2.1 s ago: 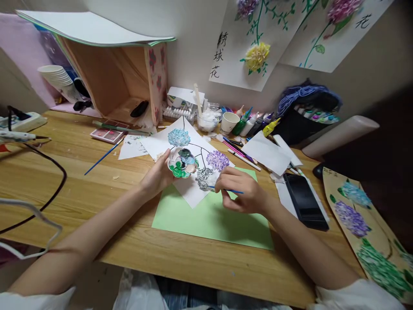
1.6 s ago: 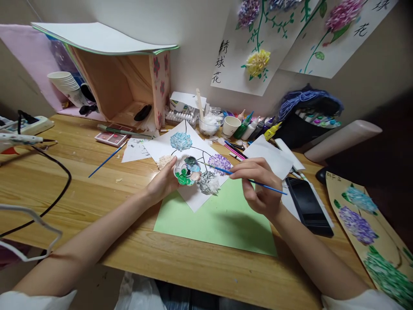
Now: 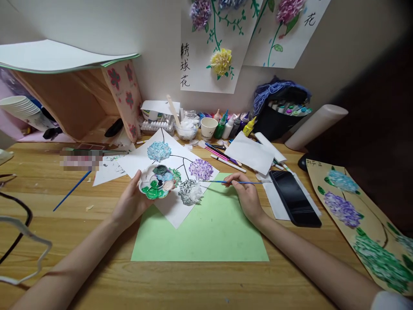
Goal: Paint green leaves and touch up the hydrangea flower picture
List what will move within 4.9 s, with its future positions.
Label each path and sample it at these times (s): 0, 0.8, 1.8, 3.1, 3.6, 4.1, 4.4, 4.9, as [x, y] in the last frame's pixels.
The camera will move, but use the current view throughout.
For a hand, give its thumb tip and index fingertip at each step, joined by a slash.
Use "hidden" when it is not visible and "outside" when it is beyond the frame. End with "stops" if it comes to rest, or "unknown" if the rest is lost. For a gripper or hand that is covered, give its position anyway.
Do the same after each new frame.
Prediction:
white flower-shaped paint palette: [157, 182] [158, 183] [164, 187] [167, 190] [167, 190] [168, 194] [163, 195] [163, 192]
left hand: [143, 170]/[160, 165] [145, 171]/[162, 167] [150, 175]/[170, 172] [151, 179]/[172, 173] [151, 179]/[172, 174] [152, 183]/[171, 180] [147, 184]/[163, 177] [148, 182]/[159, 171]

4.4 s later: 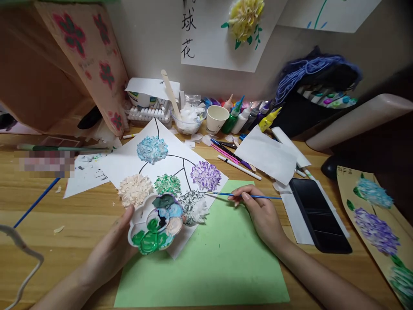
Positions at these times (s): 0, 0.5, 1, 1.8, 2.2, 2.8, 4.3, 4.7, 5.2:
white flower-shaped paint palette: [155, 224] [155, 223] [155, 223] [154, 223] [154, 222] [154, 223] [172, 225] [174, 227] [165, 213]
thin blue paintbrush: [243, 195] [243, 197] [245, 196] [245, 195] [243, 196] [244, 196] [239, 233] [227, 239] [251, 199]
left hand: [132, 205]/[155, 197] [132, 205]/[149, 191] [134, 203]/[150, 192] [128, 206]/[151, 195] [131, 205]/[156, 195] [132, 204]/[156, 197] [155, 208]/[183, 202] [158, 211]/[185, 206] [144, 200]/[173, 191]
right hand: [240, 192]/[234, 196] [242, 193]/[236, 197] [247, 191]/[242, 195] [243, 191]/[236, 195] [241, 193]/[234, 198] [246, 192]/[239, 197] [247, 244]/[225, 231] [238, 251]/[216, 239] [267, 193]/[248, 197]

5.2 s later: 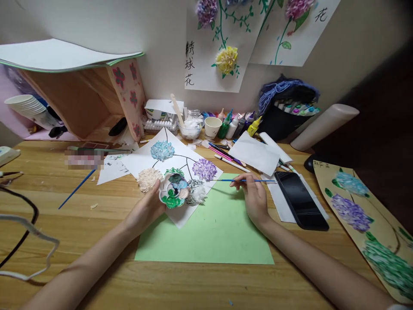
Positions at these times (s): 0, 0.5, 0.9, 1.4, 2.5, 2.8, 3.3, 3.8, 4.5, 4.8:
thin blue paintbrush: [237, 181] [235, 180] [235, 179] [246, 181] [236, 188] stops
right hand: [248, 175]/[236, 180] [243, 173]/[232, 180] [241, 173]/[231, 179] [251, 179]/[237, 181] [245, 184]/[231, 192] [240, 186]/[226, 195] [241, 184]/[226, 192] [241, 187]/[226, 195] [241, 183]/[228, 192] [243, 183]/[229, 191]

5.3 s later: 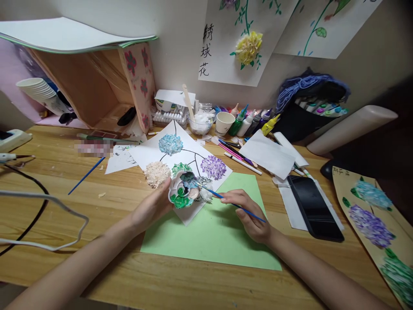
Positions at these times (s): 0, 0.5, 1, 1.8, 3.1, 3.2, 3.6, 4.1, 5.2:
white flower-shaped paint palette: [184, 189] [179, 184] [176, 181] [176, 181] [177, 182] [177, 182] [178, 184] [186, 192] [177, 181]
thin blue paintbrush: [229, 201] [250, 192] [248, 189] [247, 189] [250, 191] [247, 191] [252, 193] [230, 205] [250, 194]
left hand: [171, 176]/[191, 175] [166, 172]/[186, 168] [163, 168]/[180, 163] [161, 170]/[181, 165] [161, 171]/[182, 166] [161, 171]/[181, 167] [165, 171]/[186, 169] [175, 178]/[195, 178] [162, 170]/[181, 165]
right hand: [239, 211]/[222, 202] [258, 187]/[245, 195] [253, 181]/[242, 193] [254, 181]/[243, 192] [257, 185]/[243, 194] [256, 185]/[241, 195] [262, 188]/[246, 196] [241, 217]/[221, 207] [261, 191]/[241, 198]

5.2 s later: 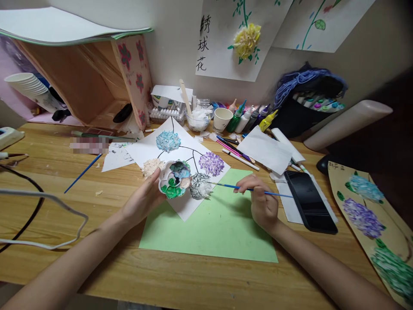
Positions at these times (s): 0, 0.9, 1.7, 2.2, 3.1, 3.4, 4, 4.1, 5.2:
thin blue paintbrush: [247, 189] [231, 189] [229, 185] [227, 188] [227, 186] [229, 185] [228, 185] [229, 184] [228, 193]
left hand: [159, 167]/[179, 162] [160, 164]/[182, 162] [159, 165]/[182, 162] [162, 168]/[184, 167] [160, 166]/[182, 163] [161, 166]/[181, 161] [160, 166]/[181, 162] [160, 167]/[181, 162] [164, 169]/[185, 168]
right hand: [258, 186]/[239, 194] [227, 183]/[218, 196] [226, 181]/[218, 192] [229, 189]/[212, 190] [225, 182]/[219, 194] [227, 180]/[220, 192] [226, 179]/[221, 192] [226, 180]/[221, 192] [230, 197]/[212, 195]

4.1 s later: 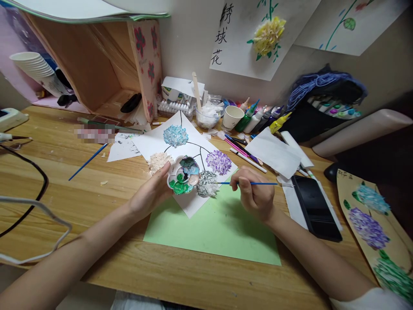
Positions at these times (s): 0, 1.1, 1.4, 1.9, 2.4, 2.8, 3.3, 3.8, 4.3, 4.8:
thin blue paintbrush: [243, 183] [244, 192] [272, 188] [251, 185] [244, 179] [247, 177] [246, 176] [249, 176] [241, 184] [263, 178]
right hand: [240, 179]/[233, 191] [248, 197]/[226, 193] [275, 189]/[247, 188] [248, 181]/[236, 192] [244, 174]/[233, 188] [247, 171]/[236, 187] [248, 170]/[237, 185] [252, 171]/[238, 185] [245, 188]/[225, 187] [274, 173]/[250, 187]

